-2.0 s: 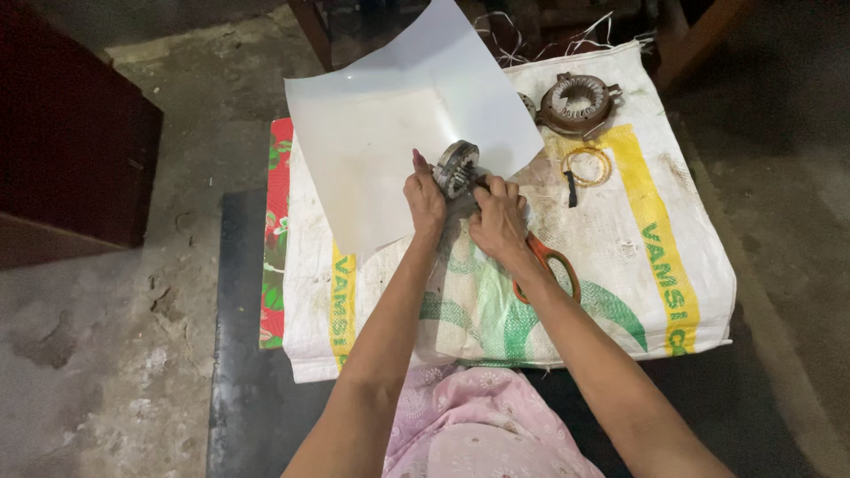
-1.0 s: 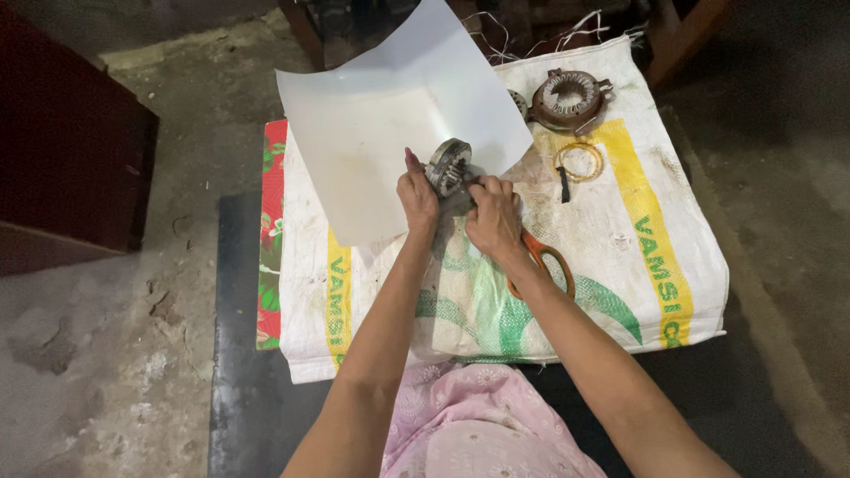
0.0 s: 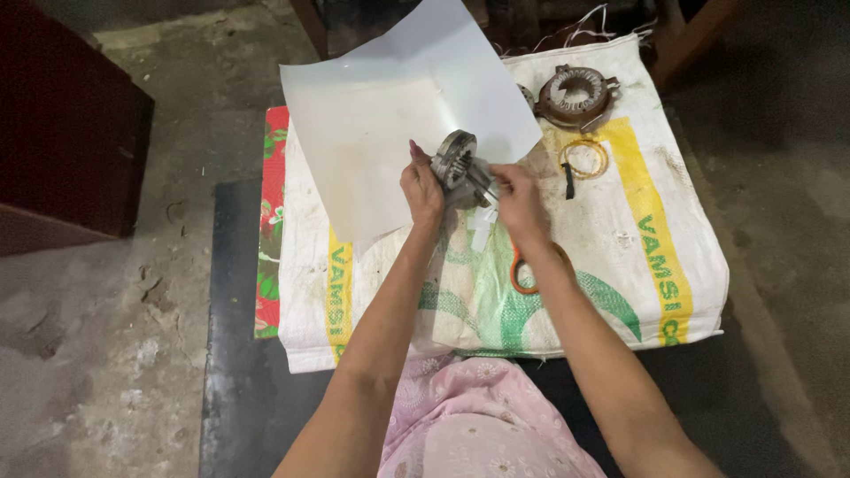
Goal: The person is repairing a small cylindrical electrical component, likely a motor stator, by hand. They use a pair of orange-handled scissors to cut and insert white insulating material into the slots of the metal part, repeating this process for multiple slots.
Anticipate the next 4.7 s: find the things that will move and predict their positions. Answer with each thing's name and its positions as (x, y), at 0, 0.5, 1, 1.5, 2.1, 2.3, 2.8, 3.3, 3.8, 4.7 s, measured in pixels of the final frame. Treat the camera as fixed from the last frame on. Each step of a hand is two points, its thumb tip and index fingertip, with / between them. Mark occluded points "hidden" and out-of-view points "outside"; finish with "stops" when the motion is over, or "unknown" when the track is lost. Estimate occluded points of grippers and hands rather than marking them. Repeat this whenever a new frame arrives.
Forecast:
small white insulation piece: (486, 215) (481, 214) (475, 213) (470, 211) (474, 209) (473, 210) (470, 208) (472, 207) (468, 213) hidden
left hand: (414, 147)/(433, 177) (407, 148)/(436, 168) (445, 210)/(448, 214) (466, 215)/(471, 215) (463, 209)/(462, 203) (462, 207)/(460, 198) (467, 214)/(465, 201) (465, 210)/(466, 209) (465, 212)/(465, 213) (417, 146)/(434, 176)
right hand: (501, 193)/(488, 172) (472, 234)/(478, 209) (479, 237)/(479, 216) (480, 219)/(480, 213) (476, 211)/(474, 196) (471, 229)/(471, 199) (482, 217)/(474, 201) (470, 224)/(471, 212) (470, 224)/(467, 216) (490, 173)/(483, 169)

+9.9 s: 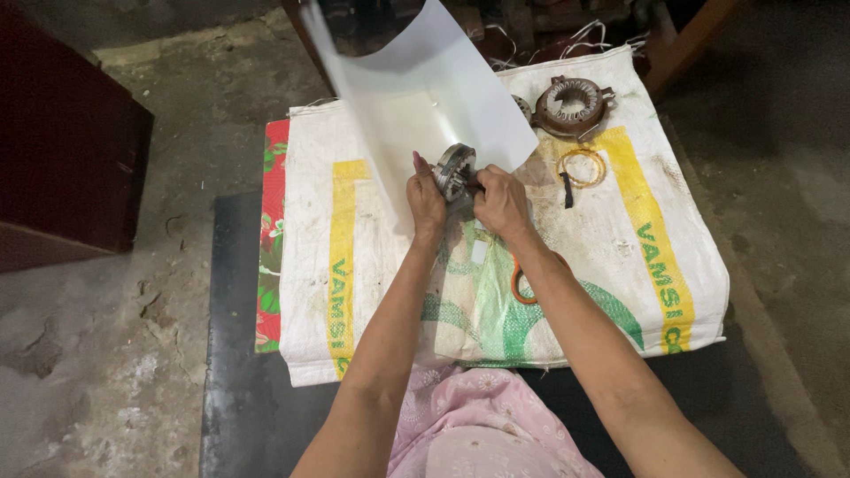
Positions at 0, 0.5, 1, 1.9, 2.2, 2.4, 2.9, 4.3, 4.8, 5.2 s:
small white insulation piece: hidden hidden hidden (480, 223) (481, 224) (482, 221) (484, 209) (491, 209) stops
left hand: (415, 158)/(432, 190) (416, 158)/(435, 189) (418, 156)/(436, 189) (414, 159)/(430, 188) (411, 160)/(431, 187) (408, 159)/(435, 182) (485, 211)/(477, 196) (480, 204)/(482, 207) stops
right hand: (483, 192)/(480, 187) (484, 192)/(479, 187) (486, 191)/(483, 189) (487, 231)/(489, 218) (486, 238)/(492, 218) (486, 226)/(493, 219) (501, 207)/(493, 189) (494, 220)/(493, 198) stops

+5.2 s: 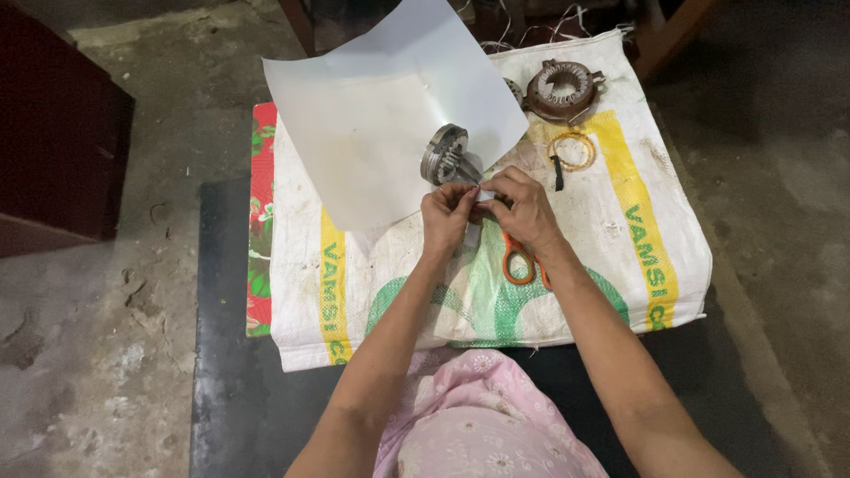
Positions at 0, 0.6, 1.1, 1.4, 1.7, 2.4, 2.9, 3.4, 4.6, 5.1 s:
orange-handled scissors: (507, 235) (507, 235) (507, 235) (507, 235) (507, 235) (504, 228) (515, 220) (530, 229) stops
small white insulation piece: (485, 195) (485, 195) (484, 197) (482, 193) (480, 196) (477, 190) (476, 189) (472, 195) (481, 179) (463, 175)
left hand: (475, 190)/(478, 192) (474, 191)/(476, 192) (474, 192)/(478, 192) (479, 194)/(481, 192) (479, 196)/(480, 194) (471, 189)/(466, 199) (471, 191)/(469, 200) (470, 191)/(467, 199) (430, 146)/(432, 169) (424, 141)/(425, 171)
right hand: (487, 203)/(485, 185) (485, 206)/(484, 185) (487, 202)/(484, 187) (490, 200)/(487, 191) (487, 202)/(483, 195) (493, 212)/(503, 195) (499, 208)/(505, 187) (471, 211)/(472, 203) (484, 184)/(491, 182) (473, 179)/(474, 176)

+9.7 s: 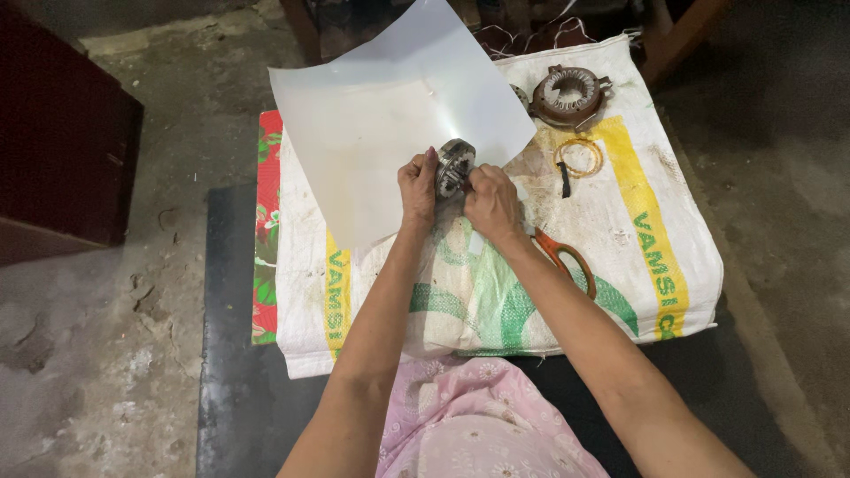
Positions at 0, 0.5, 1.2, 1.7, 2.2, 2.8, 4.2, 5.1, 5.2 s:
small white insulation piece: (475, 243) (475, 243) (475, 243) (475, 243) (475, 243) (476, 235) (478, 202) stops
left hand: (431, 149)/(434, 174) (429, 150)/(433, 176) (431, 150)/(435, 175) (423, 148)/(428, 178) (421, 150)/(432, 175) (422, 146)/(429, 179) (466, 199)/(470, 197) stops
right hand: (479, 191)/(476, 186) (480, 191)/(475, 189) (475, 190)/(472, 189) (509, 169)/(507, 164) (468, 256)/(477, 227) (473, 246)/(484, 233) (475, 215)/(473, 192) stops

